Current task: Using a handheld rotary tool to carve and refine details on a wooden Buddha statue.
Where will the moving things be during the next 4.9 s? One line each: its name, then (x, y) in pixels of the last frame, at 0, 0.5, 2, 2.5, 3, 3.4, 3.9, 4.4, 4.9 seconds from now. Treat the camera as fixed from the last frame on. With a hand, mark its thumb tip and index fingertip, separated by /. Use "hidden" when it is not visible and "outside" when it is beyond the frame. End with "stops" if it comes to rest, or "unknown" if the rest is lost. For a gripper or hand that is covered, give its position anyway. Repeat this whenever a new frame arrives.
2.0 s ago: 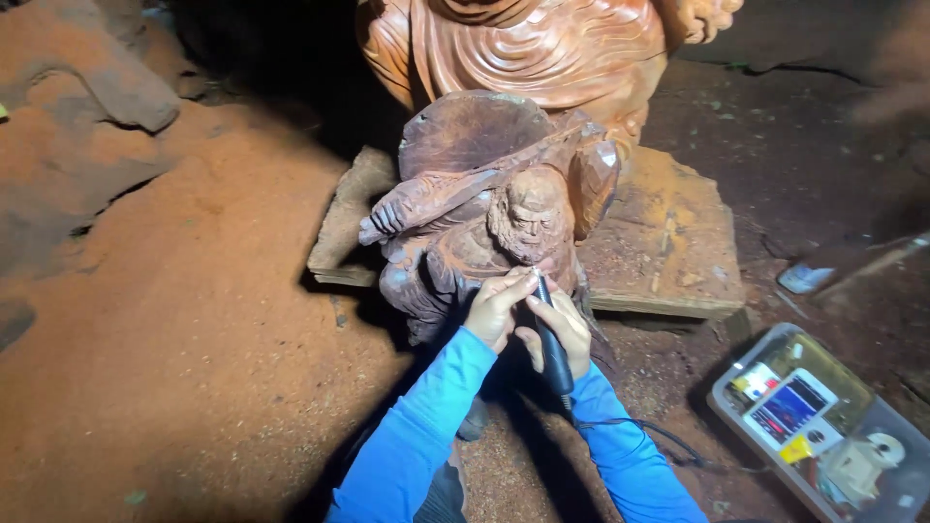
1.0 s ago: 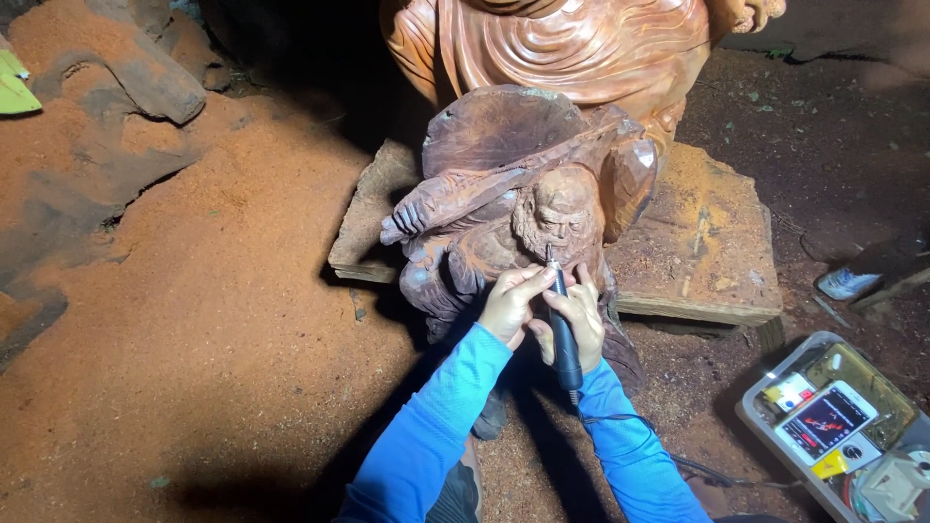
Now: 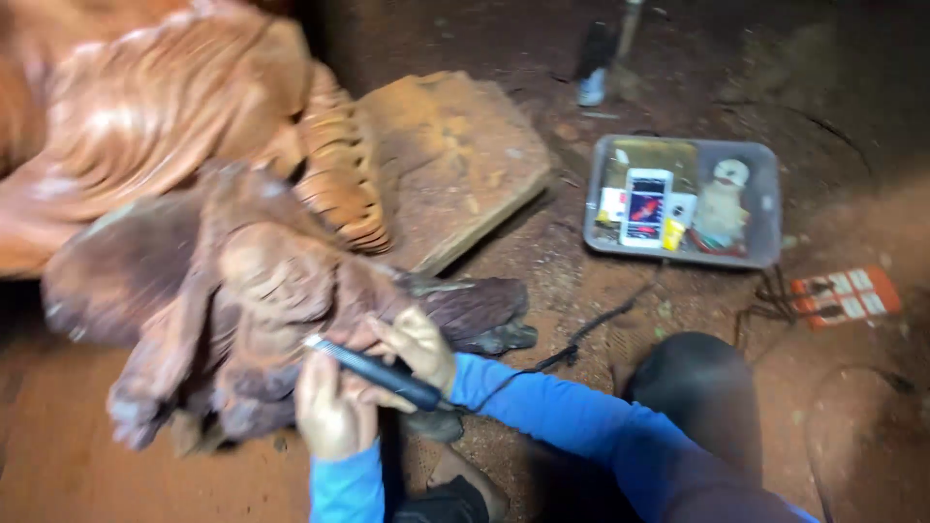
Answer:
black corded rotary carving tool: (381, 375) (322, 371) (274, 388) (284, 395) (295, 393) (302, 392) (301, 391) (302, 390) (310, 391)
left hand: (322, 351)/(343, 335) (264, 349)/(290, 331) (239, 379)/(259, 363) (243, 382)/(261, 365) (253, 381)/(275, 363) (256, 378)/(281, 361) (256, 377)/(280, 360) (257, 377)/(281, 359) (263, 374)/(287, 358)
right hand: (363, 401)/(370, 322) (490, 489)/(493, 488) (693, 209)/(702, 209) (671, 256)/(659, 235) (676, 244)/(668, 203) (684, 229)/(693, 215) (672, 247)/(663, 227) (671, 251)/(660, 233) (673, 240)/(676, 225)

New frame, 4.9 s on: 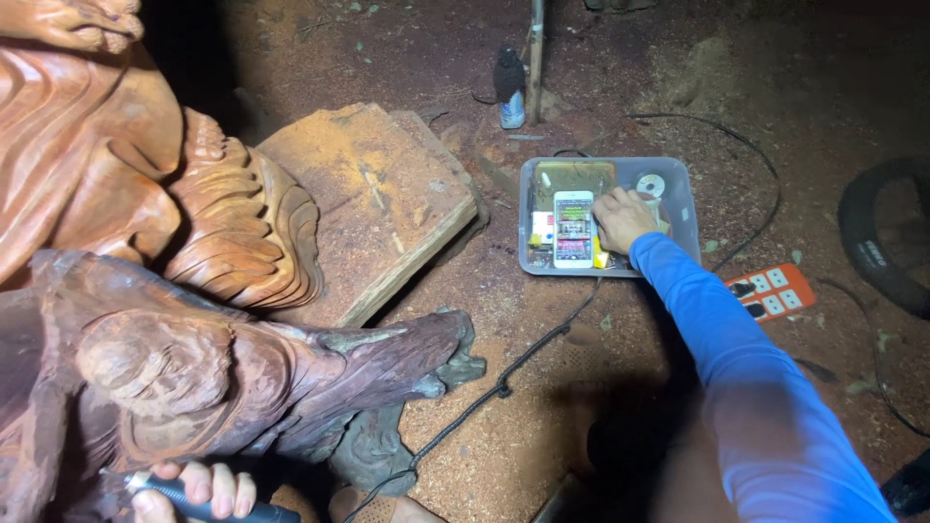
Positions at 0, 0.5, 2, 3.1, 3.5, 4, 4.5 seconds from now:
black corded rotary carving tool: (208, 501) (338, 431) (292, 416) (303, 371) (314, 363) (307, 372) (307, 373)
left hand: (144, 498)/(168, 475) (285, 387)/(313, 377) (214, 424)/(237, 402) (224, 385)/(256, 388) (244, 369)/(268, 370) (235, 377)/(257, 379) (235, 376)/(256, 380)
right hand: (596, 227)/(596, 210) (436, 377)/(402, 371) (359, 509)/(338, 474) (275, 370)/(252, 352) (288, 361)/(261, 345) (276, 370)/(250, 352) (274, 373)/(250, 355)

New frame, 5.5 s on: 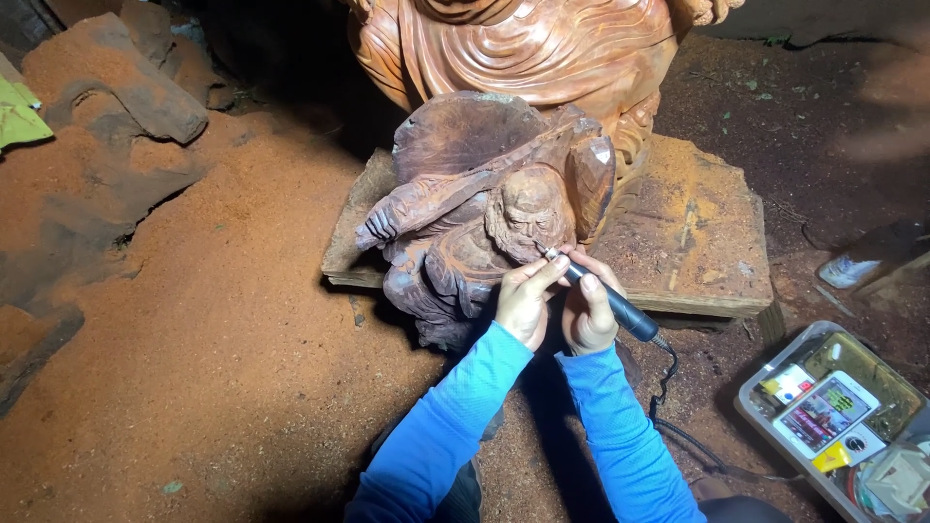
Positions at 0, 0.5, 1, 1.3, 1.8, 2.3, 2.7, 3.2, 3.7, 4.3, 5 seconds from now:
black corded rotary carving tool: (603, 295) (606, 294) (604, 295) (603, 295) (602, 293) (603, 293) (604, 295) (558, 316) stops
left hand: (571, 255)/(574, 266) (574, 254)/(577, 269) (572, 255)/(576, 268) (572, 254)/(575, 265) (574, 254)/(575, 269) (573, 258)/(575, 272) (573, 262)/(575, 277) (537, 261)/(546, 264) stops
right hand: (587, 277)/(576, 253) (590, 276)/(578, 253) (587, 276)/(578, 251) (589, 275)/(578, 252) (589, 275)/(579, 252) (590, 274)/(580, 251) (590, 279)/(579, 256) (525, 301)/(540, 268) stops

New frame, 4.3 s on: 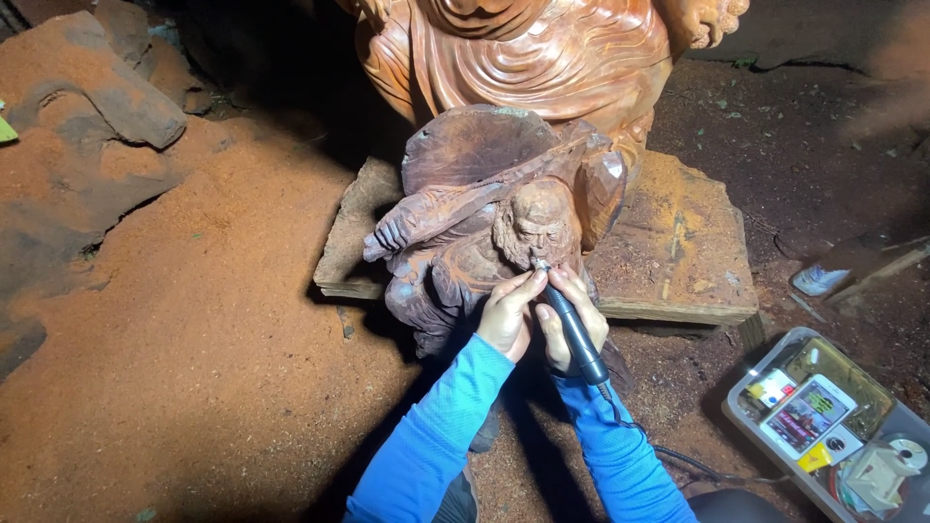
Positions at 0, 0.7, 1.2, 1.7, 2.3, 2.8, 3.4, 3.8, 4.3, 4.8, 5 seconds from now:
black corded rotary carving tool: (573, 324) (574, 329) (577, 327) (584, 347) (607, 359) (584, 339) (571, 324) stops
left hand: (549, 270)/(558, 272) (550, 273)/(559, 274) (556, 274)/(563, 275) (546, 301)/(553, 291) (565, 299)/(585, 303) (558, 291)/(567, 288) (548, 271)/(562, 268) stops
right hand: (540, 308)/(551, 279) (541, 308)/(552, 281) (545, 309)/(556, 282) (570, 337)/(572, 297) (610, 371)/(620, 324) (562, 341)/(572, 303) (545, 329)/(559, 290) stops

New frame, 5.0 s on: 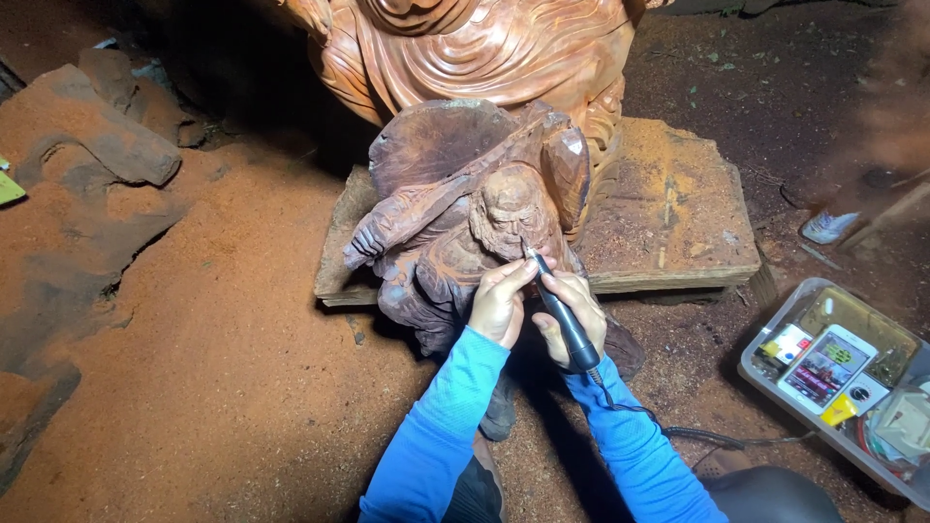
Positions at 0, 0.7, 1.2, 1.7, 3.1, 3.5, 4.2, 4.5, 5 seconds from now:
black corded rotary carving tool: (561, 311) (566, 311) (565, 314) (564, 314) (552, 315) (627, 270) (618, 245) stops
left hand: (537, 259)/(550, 256) (546, 258)/(554, 256) (548, 261)/(556, 259) (546, 262)/(554, 260) (526, 265)/(542, 259) (586, 256)/(586, 255) (572, 234)/(576, 240) stops
right hand: (534, 318)/(546, 279) (540, 315)/(552, 277) (540, 318)/(552, 280) (538, 318)/(550, 281) (529, 325)/(536, 283) (635, 250)/(598, 242) (618, 236)/(595, 222) (614, 237)/(593, 223) (607, 237)/(586, 222)

